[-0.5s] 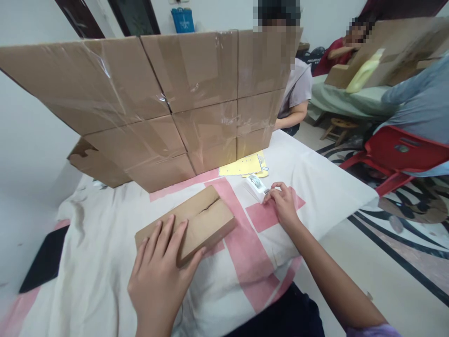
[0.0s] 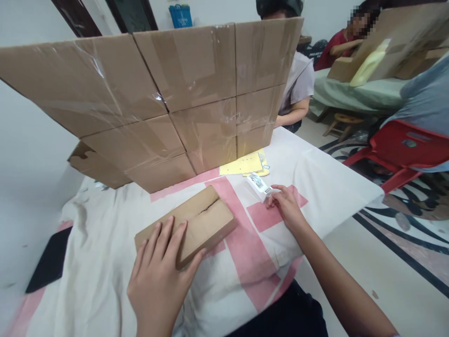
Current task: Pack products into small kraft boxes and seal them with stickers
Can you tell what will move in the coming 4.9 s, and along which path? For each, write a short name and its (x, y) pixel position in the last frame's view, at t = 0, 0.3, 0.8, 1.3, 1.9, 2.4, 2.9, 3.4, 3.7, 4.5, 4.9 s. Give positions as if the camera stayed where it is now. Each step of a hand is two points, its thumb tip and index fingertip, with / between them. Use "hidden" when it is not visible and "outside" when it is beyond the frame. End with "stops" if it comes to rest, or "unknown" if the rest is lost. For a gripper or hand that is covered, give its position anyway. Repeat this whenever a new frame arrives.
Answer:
piece of clear tape: hidden hidden hidden hidden hidden (267, 200) (247, 216) (190, 241) (183, 254) (182, 222) (200, 211)
left hand: (197, 245)/(183, 221) (196, 246)/(183, 221) (196, 246)/(183, 222) (195, 246)/(184, 220) (196, 247)/(184, 220) (197, 247)/(184, 220) (196, 245)/(186, 222) (185, 236)/(184, 220) (174, 252)/(176, 254) (179, 220)/(181, 224) (201, 210)/(204, 212)
right hand: (271, 194)/(272, 188) (270, 192)/(271, 188) (269, 189)/(278, 198) (270, 192)/(276, 200) (269, 193)/(270, 199) (265, 196)/(268, 200) (248, 213)/(247, 219) (193, 243)/(186, 252) (203, 230)/(202, 225) (211, 206)/(195, 204) (213, 205)/(197, 205)

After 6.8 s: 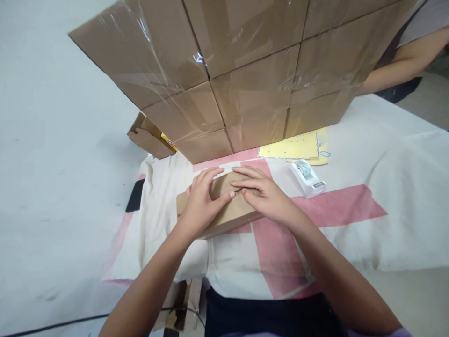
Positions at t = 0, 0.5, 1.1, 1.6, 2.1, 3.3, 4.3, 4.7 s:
small kraft box: (224, 207) (224, 208) (222, 204) (224, 204) (225, 204) (237, 200) (240, 201) (244, 201)
blue-edged white sticker: hidden hidden (326, 153) hidden hidden (263, 195) (261, 198) (254, 199)
left hand: (234, 192)/(229, 176) (232, 187)/(229, 173) (230, 189)/(225, 173) (231, 189)/(225, 172) (231, 189)/(225, 173) (229, 191)/(221, 174) (230, 191)/(219, 172) (231, 191)/(218, 172)
right hand: (244, 190)/(227, 186) (245, 190)/(228, 187) (336, 147)/(331, 147) (329, 155)/(326, 154) (333, 152)/(326, 150) (264, 192)/(266, 191) (258, 192)/(266, 194) (256, 199)/(252, 187)

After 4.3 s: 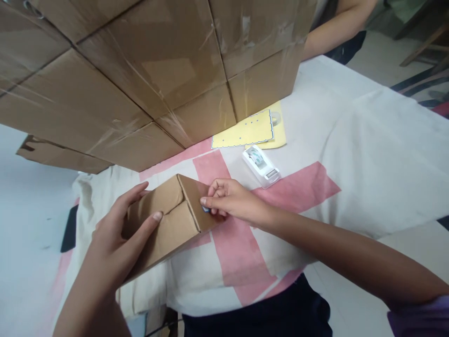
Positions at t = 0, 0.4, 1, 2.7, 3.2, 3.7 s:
small kraft box: (170, 223) (171, 225) (164, 224) (343, 263) (368, 46) (327, 7)
right hand: (193, 205)/(212, 199) (199, 209)/(201, 191) (198, 205)/(200, 186) (372, 315)/(429, 246) (339, 92)/(405, 61) (190, 139)/(192, 122)

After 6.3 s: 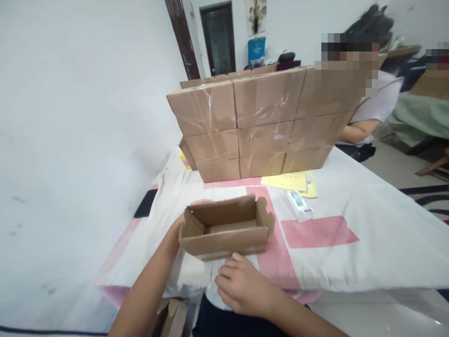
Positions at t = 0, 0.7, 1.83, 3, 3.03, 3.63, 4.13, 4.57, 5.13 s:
small kraft box: (226, 227) (207, 230) (225, 226) (231, 221) stops
white drink carton: hidden (217, 207) (218, 232) hidden hidden hidden hidden hidden hidden
left hand: (199, 195)/(201, 195) (199, 260)/(178, 214) (195, 261)/(202, 254) (212, 223)/(205, 201) (212, 223)/(205, 201) (233, 244)/(232, 215) (236, 240)/(232, 213) stops
right hand: (220, 293)/(225, 291) (210, 221)/(203, 196) (229, 228)/(223, 229) (269, 226)/(276, 198) (267, 226)/(277, 196) (310, 208)/(302, 203) (298, 207)/(308, 207) (303, 207)/(308, 211) (304, 219)/(308, 221)

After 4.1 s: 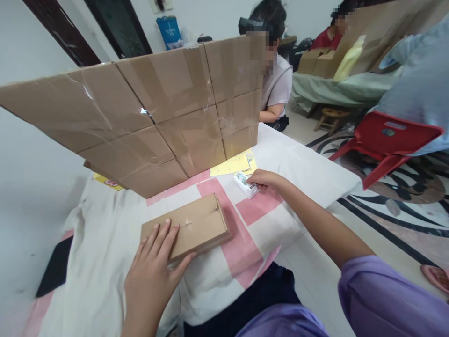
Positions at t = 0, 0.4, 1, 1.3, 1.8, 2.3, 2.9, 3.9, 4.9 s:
piece of clear tape: hidden hidden hidden (253, 192) (218, 269) (203, 262) (153, 260) (185, 219) (199, 213)
left hand: (190, 250)/(177, 225) (189, 250)/(177, 225) (189, 250)/(177, 224) (189, 250)/(177, 224) (205, 272)/(197, 253) (202, 263)/(198, 259) (148, 259)/(133, 266) (180, 216)/(176, 210) (199, 217)/(204, 209)
right hand: (245, 186)/(252, 182) (248, 184)/(253, 186) (253, 194)/(255, 195) (256, 196)/(256, 198) (220, 262)/(223, 273) (211, 265)/(207, 275) (201, 212)/(192, 216) (204, 229)/(200, 226) (210, 232)/(208, 223)

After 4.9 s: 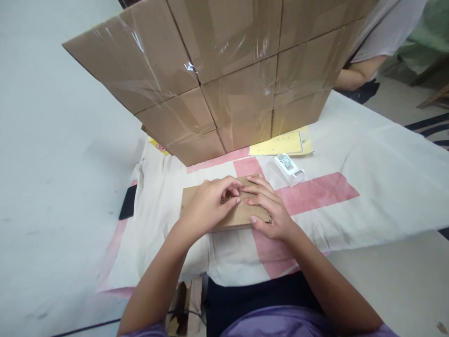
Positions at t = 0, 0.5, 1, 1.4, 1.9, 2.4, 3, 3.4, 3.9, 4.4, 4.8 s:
small kraft box: (226, 205) (225, 205) (224, 206) (221, 206) (220, 210) (221, 211) (219, 212) (220, 211) (219, 214) stops
blue-edged white sticker: hidden hidden hidden hidden hidden hidden hidden (293, 152) (270, 186) (265, 201) (264, 202)
piece of clear tape: (238, 195) (235, 198) (234, 199) (231, 201) (231, 204) (231, 203) (231, 203) (231, 203) (231, 202) stops
left hand: (237, 198)/(244, 191) (239, 196)/(242, 181) (240, 202)/(238, 179) stops
right hand: (248, 217)/(246, 208) (247, 218)/(247, 209) (245, 222)/(243, 210) (313, 144)/(310, 142) (298, 144)/(290, 144) (296, 152)/(288, 151) (290, 148)/(287, 151) (295, 147)/(294, 152) (270, 181)/(275, 189) (264, 197)/(268, 200) (261, 199)/(269, 197)

